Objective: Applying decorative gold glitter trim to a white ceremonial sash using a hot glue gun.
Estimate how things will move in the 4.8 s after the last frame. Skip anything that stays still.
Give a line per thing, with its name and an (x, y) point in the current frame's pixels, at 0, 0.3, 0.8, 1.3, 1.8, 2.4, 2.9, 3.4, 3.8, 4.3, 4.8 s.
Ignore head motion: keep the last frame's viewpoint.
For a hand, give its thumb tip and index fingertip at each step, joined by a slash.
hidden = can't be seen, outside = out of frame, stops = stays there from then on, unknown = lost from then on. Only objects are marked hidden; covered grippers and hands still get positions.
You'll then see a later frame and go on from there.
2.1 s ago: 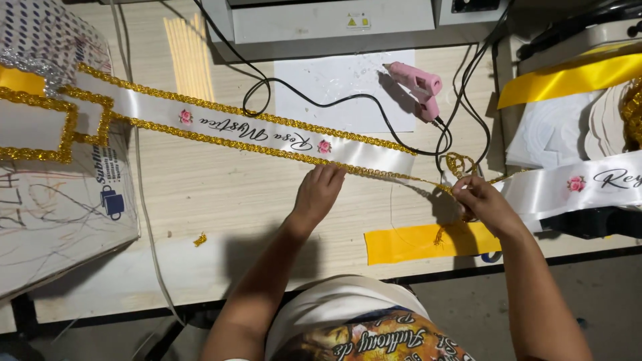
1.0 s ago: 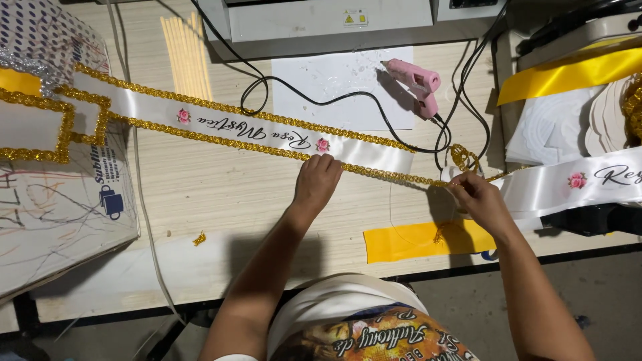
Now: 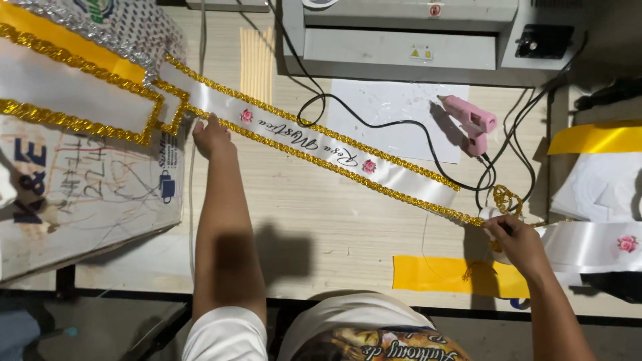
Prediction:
white Rosa Mystica sash: (304, 141) (309, 138) (291, 124) stops
gold glitter trim strand: (426, 206) (429, 206) (405, 193) (376, 218) (379, 255) (372, 220) (373, 208) stops
pink hot glue gun: (472, 119) (472, 119) (472, 119) (472, 119) (473, 118) (485, 107) (499, 115) (385, 156) (374, 156) stops
left hand: (212, 114)/(204, 119) (215, 100)/(214, 105) (215, 112)/(220, 115) (372, 190)/(370, 181) (385, 204)/(374, 198) (335, 175)/(333, 176) (345, 169)/(333, 166) (340, 160)/(330, 161) stops
right hand: (490, 224)/(489, 224) (491, 226)/(488, 227) (450, 215)/(449, 212) (389, 225)/(387, 213) (468, 137)/(478, 130) (476, 124)/(490, 122) (492, 127)/(497, 110) (390, 165)/(391, 157) (379, 165)/(385, 158) stops

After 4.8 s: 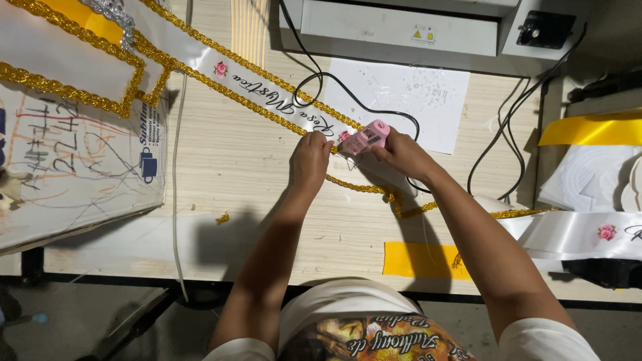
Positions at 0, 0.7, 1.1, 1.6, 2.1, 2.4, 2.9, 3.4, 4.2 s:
gold glitter trim strand: (363, 189) (364, 188) (363, 188) (364, 187) (364, 188) (364, 187) (364, 188) (367, 188) (386, 189)
pink hot glue gun: (367, 138) (367, 138) (367, 138) (372, 141) (380, 145) (384, 148) (392, 153) (469, 110) (473, 112)
left hand: (332, 142)/(322, 143) (332, 142)/(323, 143) (332, 142)/(322, 143) (332, 142)/(322, 142) (332, 141)/(322, 142) (332, 141)/(322, 142) (333, 142)/(323, 143) (337, 150)/(327, 148) (335, 151)/(339, 154)
right hand: (370, 149)/(377, 142) (371, 149)/(379, 143) (371, 149)/(381, 141) (375, 152)/(386, 142) (383, 156)/(392, 149) (387, 158)/(395, 151) (393, 164)/(400, 158) (463, 124)/(472, 114) (341, 178)/(346, 168)

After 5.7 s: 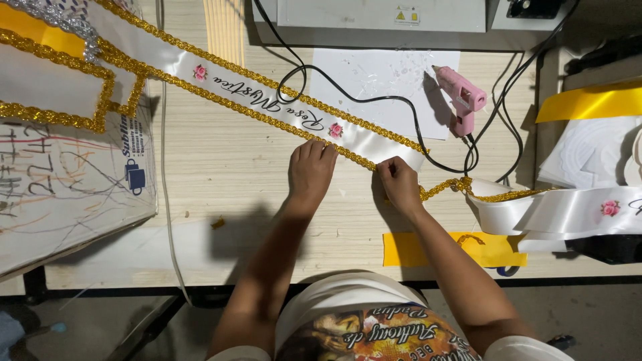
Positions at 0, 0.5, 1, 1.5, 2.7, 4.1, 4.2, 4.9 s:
gold glitter trim strand: (367, 163) (367, 161) (368, 161) (368, 162) (375, 165) (387, 171) (387, 172) (376, 165)
left hand: (335, 154)/(332, 147) (336, 145)/(330, 147) (337, 149)/(328, 145) (322, 145)/(316, 137) (315, 167)/(310, 166) (331, 153)/(328, 144) (327, 152)/(322, 141) (249, 166)/(262, 157)
right hand: (379, 165)/(381, 171) (380, 162)/(385, 166) (381, 161)/(387, 163) (384, 167)/(397, 161) (344, 172)/(341, 157) (354, 165)/(356, 160) (352, 166)/(355, 160) (316, 186)/(315, 155)

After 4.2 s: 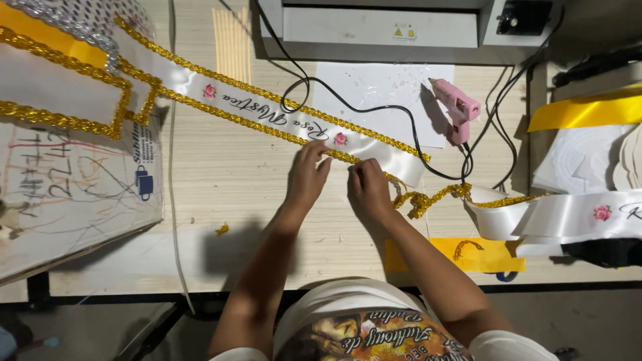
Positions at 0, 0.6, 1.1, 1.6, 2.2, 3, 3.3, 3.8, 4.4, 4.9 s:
gold glitter trim strand: (386, 176) (366, 181) stops
pink hot glue gun: (457, 105) (457, 105) (457, 105) (457, 105) (457, 105) (457, 105) (457, 105) (457, 105) (457, 105) (440, 113)
left hand: (328, 157)/(323, 147) (258, 168)/(270, 159) (52, 325)/(79, 342) outside (181, 211)/(182, 230) (303, 150)/(309, 148) (254, 167)/(258, 164) (230, 100)/(226, 90) (322, 107)/(317, 95) (456, 145)/(439, 137)
right hand: (353, 171)/(355, 166) (318, 190)/(317, 160) (327, 206)/(333, 207) (350, 150)/(342, 137) (419, 109)/(414, 116) (302, 110)/(309, 119) (245, 73)/(253, 77) (248, 69)/(258, 62) (351, 80)/(357, 62) (509, 170)/(517, 162)

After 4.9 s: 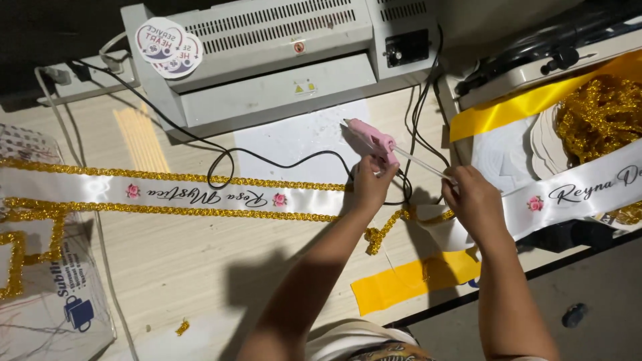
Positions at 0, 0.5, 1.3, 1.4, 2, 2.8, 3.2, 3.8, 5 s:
gold glitter trim strand: (331, 219) (331, 219) (362, 235) (361, 237) (331, 226) (334, 227) (326, 227) stops
pink hot glue gun: (374, 140) (383, 139) (385, 135) (382, 138) (372, 142) (362, 180) (341, 199) (324, 202) (324, 201)
translucent glue stick: (423, 165) (427, 157) (444, 168) (439, 170) (427, 151) (423, 158) (397, 164) (374, 155) (367, 152)
left hand: (398, 165)/(382, 160) (402, 156)/(390, 161) (342, 232)/(356, 214) (340, 234)/(358, 216) (284, 227)/(288, 214) (313, 226)/(298, 218) (295, 220)/(293, 220) stops
right hand: (446, 182)/(450, 173) (449, 174)/(445, 167) (408, 173)/(423, 156) (383, 164)/(397, 142) (384, 158)/(385, 146) (364, 188)/(362, 185) (349, 208)/(345, 201) (333, 212)/(337, 203) (335, 210)/(343, 202)

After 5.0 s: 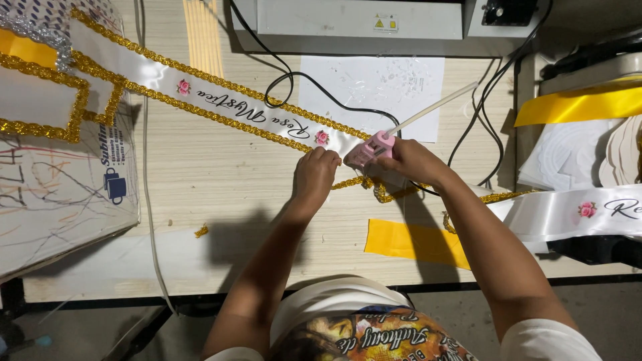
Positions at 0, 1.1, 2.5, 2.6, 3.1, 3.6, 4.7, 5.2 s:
gold glitter trim strand: (357, 182) (361, 184) (361, 191) (362, 192) (353, 176) (365, 173) (361, 167) (362, 167)
pink hot glue gun: (371, 149) (388, 156) (450, 112) stops
translucent glue stick: (434, 106) (454, 115) (499, 156) stops
left hand: (339, 160)/(336, 160) (339, 161)/(336, 160) (340, 163)/(337, 159) (341, 162)/(338, 158) (330, 168)/(333, 156) (334, 174)/(340, 159) (325, 173)/(341, 161) (287, 143)/(289, 149)
right hand: (379, 162)/(387, 158) (394, 168)/(398, 165) (467, 157)/(486, 152) (435, 181)/(450, 173) (356, 192)/(357, 184) (382, 178)/(383, 177) (373, 172)/(380, 162) (367, 182)/(366, 167)

